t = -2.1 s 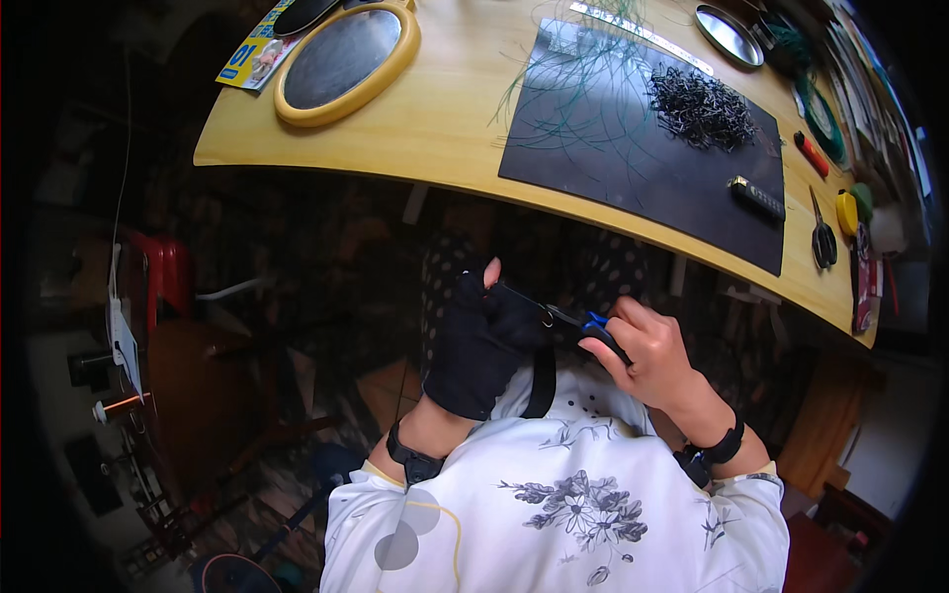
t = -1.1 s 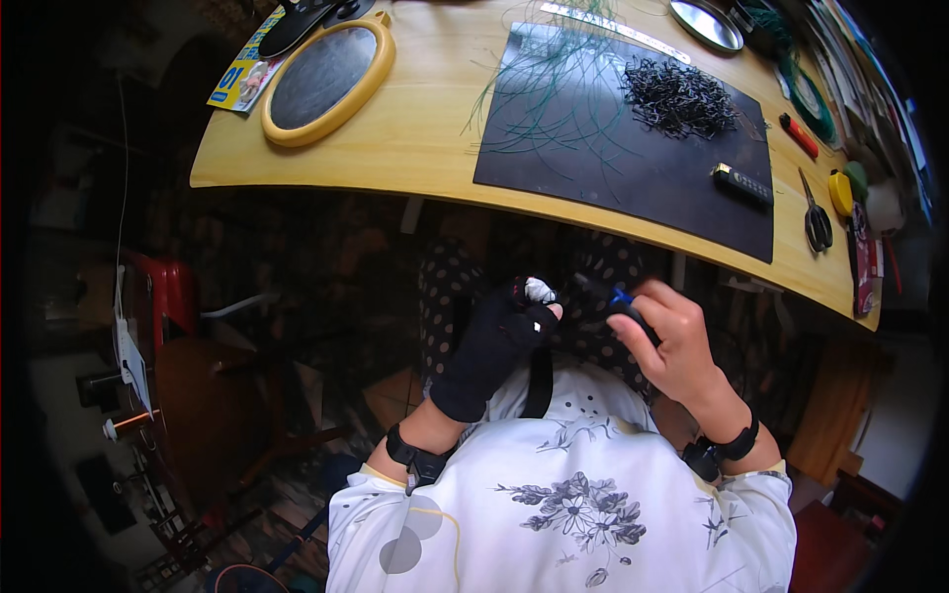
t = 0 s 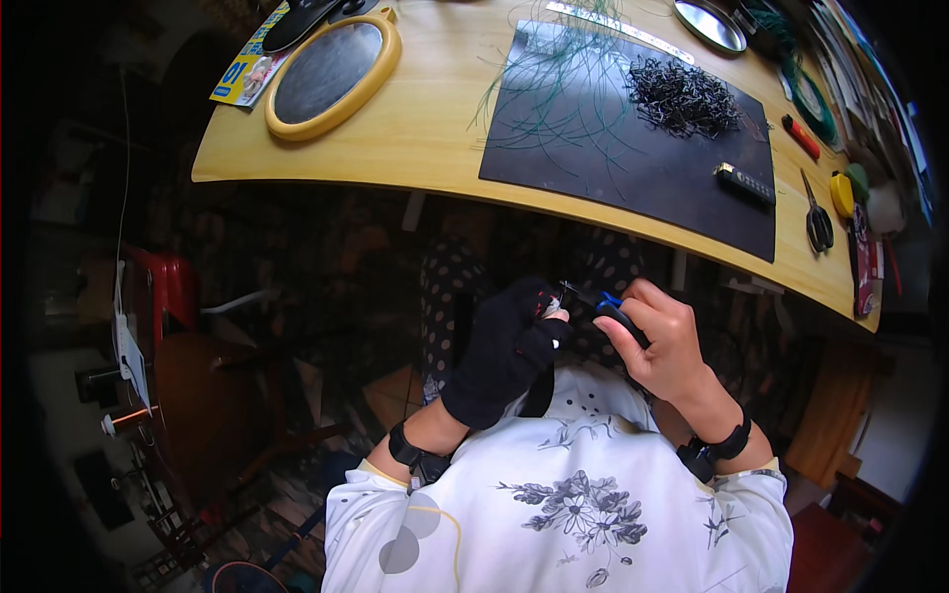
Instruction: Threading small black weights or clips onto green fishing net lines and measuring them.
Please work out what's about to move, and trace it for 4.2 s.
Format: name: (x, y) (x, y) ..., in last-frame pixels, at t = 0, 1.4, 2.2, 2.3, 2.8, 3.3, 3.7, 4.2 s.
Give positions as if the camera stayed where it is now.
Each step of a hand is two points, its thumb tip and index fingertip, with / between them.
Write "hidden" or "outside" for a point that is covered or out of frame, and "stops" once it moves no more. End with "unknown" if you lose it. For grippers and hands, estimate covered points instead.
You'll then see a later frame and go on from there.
blue-handled pliers: (607, 305) (655, 301) (623, 285) (625, 284) (796, 217) stops
black-handled scissors: (817, 218) (817, 218) (817, 218) (817, 218) (817, 218) (827, 208) (822, 202) (638, 325)
single green line: (564, 294) (580, 286) (591, 304) (590, 305) (573, 285) (565, 287) stops
left hand: (564, 314)/(551, 319) (570, 300)/(565, 285) (577, 307)/(571, 303) (574, 306)/(567, 302) (555, 287)/(549, 285) (548, 285)/(540, 282) stops
right hand: (599, 325)/(618, 320) (626, 323)/(640, 311) (602, 309)/(612, 295) (608, 308)/(619, 295) (791, 228)/(803, 232) (823, 240)/(833, 229) (825, 218)/(829, 199) (628, 352)/(631, 306)

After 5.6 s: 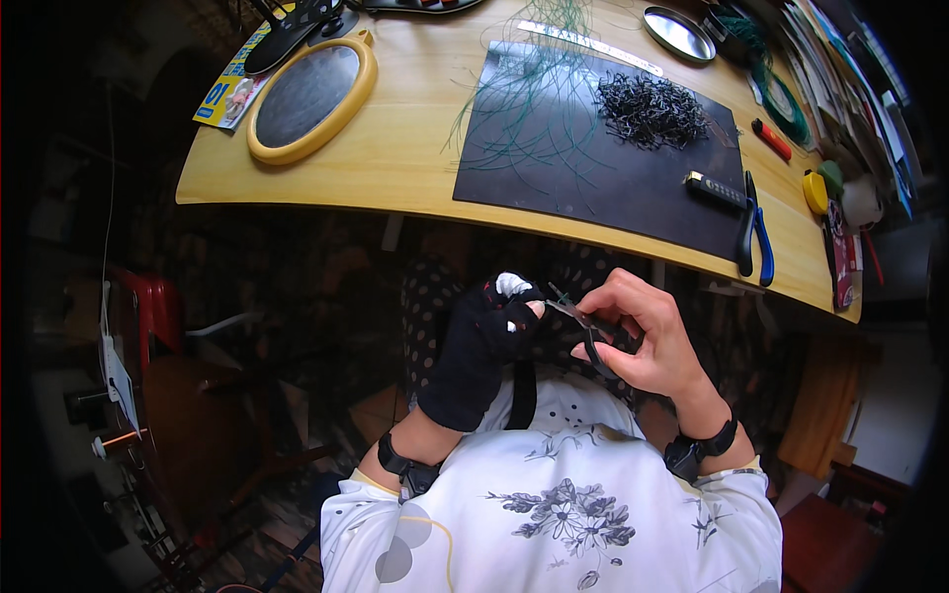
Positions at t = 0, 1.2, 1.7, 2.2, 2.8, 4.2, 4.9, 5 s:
black-handled scissors: (587, 328) (689, 274) (731, 230) (758, 177) stops
black lighter with gold tip: (716, 191) (716, 191) (716, 191) (716, 191) (588, 298) (570, 305) (719, 201) (719, 201)
right hand: (592, 345)/(587, 315) (681, 291)/(691, 251) (737, 250)/(753, 225) (760, 192)/(765, 169) (594, 301)/(590, 304) (568, 276)/(567, 317) (629, 266)/(643, 250) (600, 294)/(615, 276)

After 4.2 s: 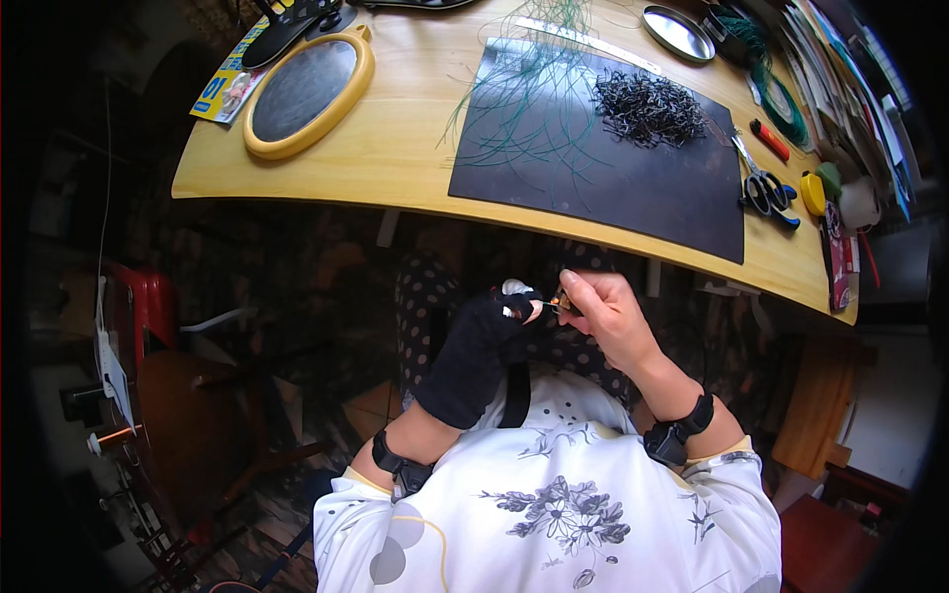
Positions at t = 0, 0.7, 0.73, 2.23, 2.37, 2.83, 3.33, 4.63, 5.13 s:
black-handled scissors: (758, 181) (758, 181) (758, 181) (758, 181) (758, 181) (758, 181) (758, 181) (592, 303) (580, 279)
black lighter with gold tip: (565, 302) (716, 200) stops
single green line: (546, 304) (548, 285) (550, 285) hidden hidden hidden hidden (548, 284) (544, 287)
left hand: (523, 307)/(529, 307) (532, 287)/(523, 300) (534, 287)/(524, 299) (483, 272)/(509, 247) (498, 273)/(519, 255) (531, 296)/(543, 274) (534, 337)/(546, 316) (533, 347)/(545, 338) (531, 340)/(544, 337)
right hand: (563, 273)/(561, 315) (624, 264)/(639, 248) (595, 292)/(610, 274) outside outside outside (735, 53)/(728, 35) (590, 319)/(578, 293) (588, 283)/(566, 264)

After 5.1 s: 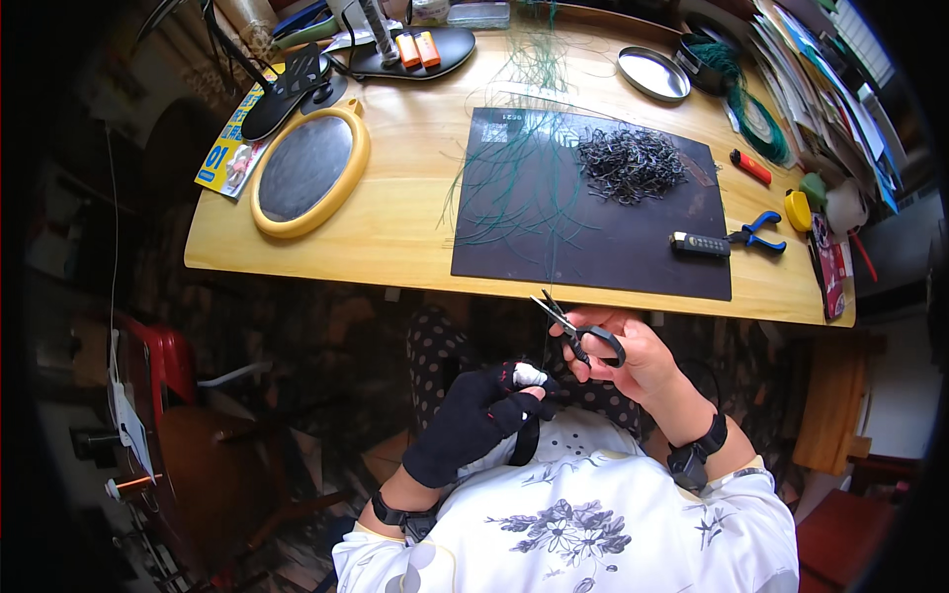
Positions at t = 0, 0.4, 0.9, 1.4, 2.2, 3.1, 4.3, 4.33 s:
black-handled scissors: (578, 334) (576, 332) (577, 334) (575, 332) (575, 339) (759, 268) stops
single green line: (546, 344) (544, 344) (542, 343) (540, 344) (534, 344) (549, 334) (520, 535) (542, 519)
left hand: (537, 393)/(549, 389) (534, 394)/(543, 389) (538, 396)/(547, 394) (537, 395)/(546, 393) (529, 392)/(537, 386) (546, 387)/(555, 376) (129, 272)/(203, 203) (138, 267)/(227, 180)
right hand: (585, 338)/(564, 320) (581, 338)/(564, 320) (582, 340)/(562, 323) (578, 339)/(559, 323) (573, 355)/(558, 335) (567, 363)/(562, 359) outside/(740, 590) outside/(748, 581)

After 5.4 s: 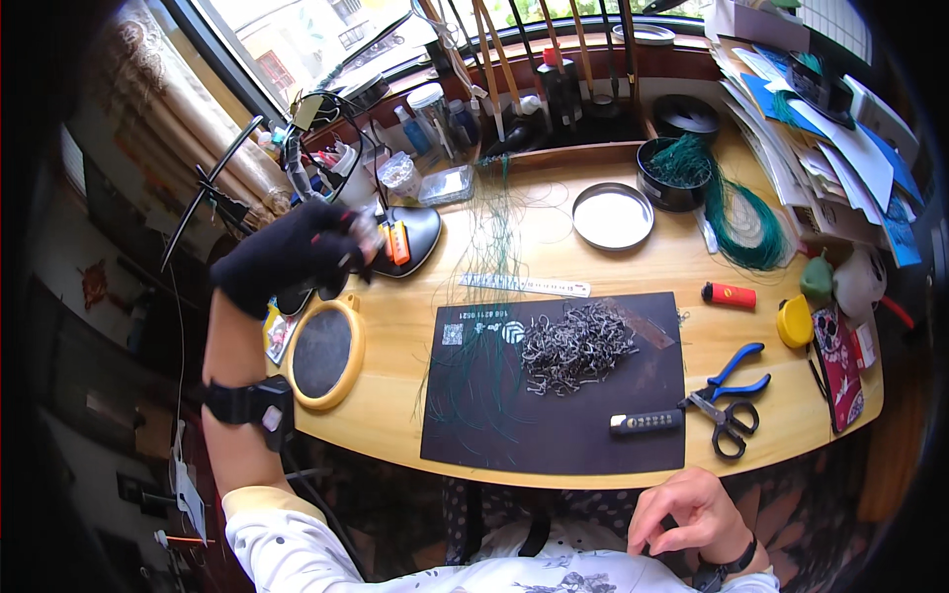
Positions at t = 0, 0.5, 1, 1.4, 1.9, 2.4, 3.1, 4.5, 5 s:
bundle of green lines: (489, 296) (489, 296) (489, 296) (483, 248) (472, 227) (400, 251) (414, 244) (479, 272) (477, 276)
left hand: (368, 250)/(374, 248) (485, 139)/(467, 155) (517, 164)/(468, 137) (495, 174)/(462, 154) (473, 199)/(473, 212) (396, 237)/(411, 249) (366, 251)/(382, 260) (440, 317)/(454, 315) (402, 241)/(413, 239)
right hand: (642, 552)/(637, 541) (615, 533)/(619, 522) (613, 541)/(615, 527) (611, 536)/(615, 527) (611, 517)/(614, 511) (627, 426)/(621, 421) (516, 198)/(517, 180) (495, 289)/(479, 288) (449, 363)/(433, 359)

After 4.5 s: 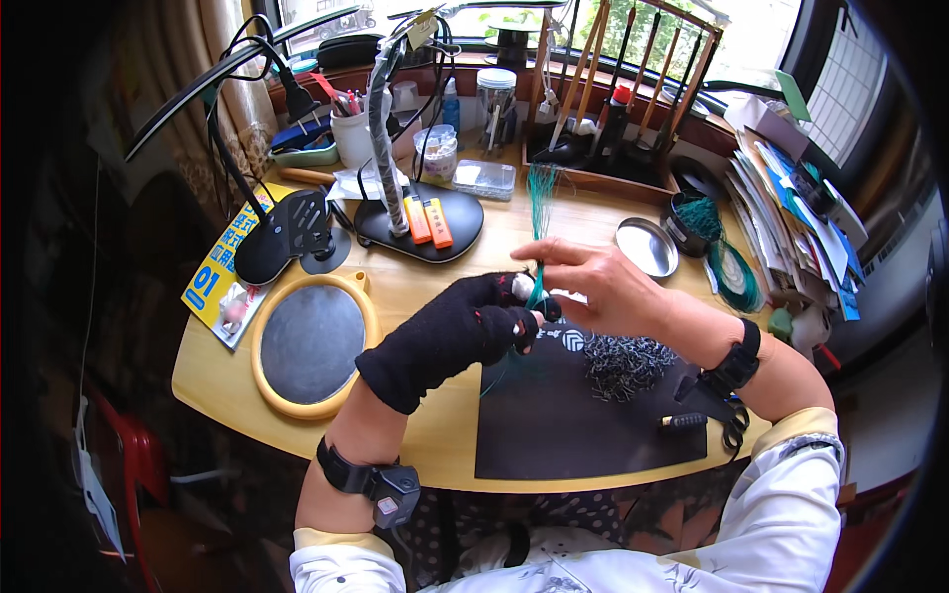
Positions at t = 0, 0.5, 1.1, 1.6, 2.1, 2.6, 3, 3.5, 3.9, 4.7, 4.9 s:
bundle of green lines: (537, 274) (541, 280) (530, 273) (524, 267) (527, 284) (513, 276) (523, 278) (571, 283) (539, 335) (515, 273) (519, 271)
left hand: (539, 317)/(540, 315) (466, 222)/(463, 223) (515, 272)/(528, 277) (521, 278)/(542, 287) (536, 300)/(547, 316) (524, 292)/(524, 315) (530, 295)/(534, 318) (524, 380)/(536, 358) (475, 235)/(495, 241) (518, 274)/(517, 293) (525, 277)/(524, 299)
right hand: (562, 294)/(553, 291) (545, 368)/(546, 363) (557, 289)/(558, 281) (551, 232)/(544, 212) (547, 316)/(547, 301) (565, 399)/(567, 389) (550, 167)/(549, 197) (557, 255)/(537, 261) (525, 363)/(511, 379) (589, 167)/(585, 190) (566, 162)/(569, 185)

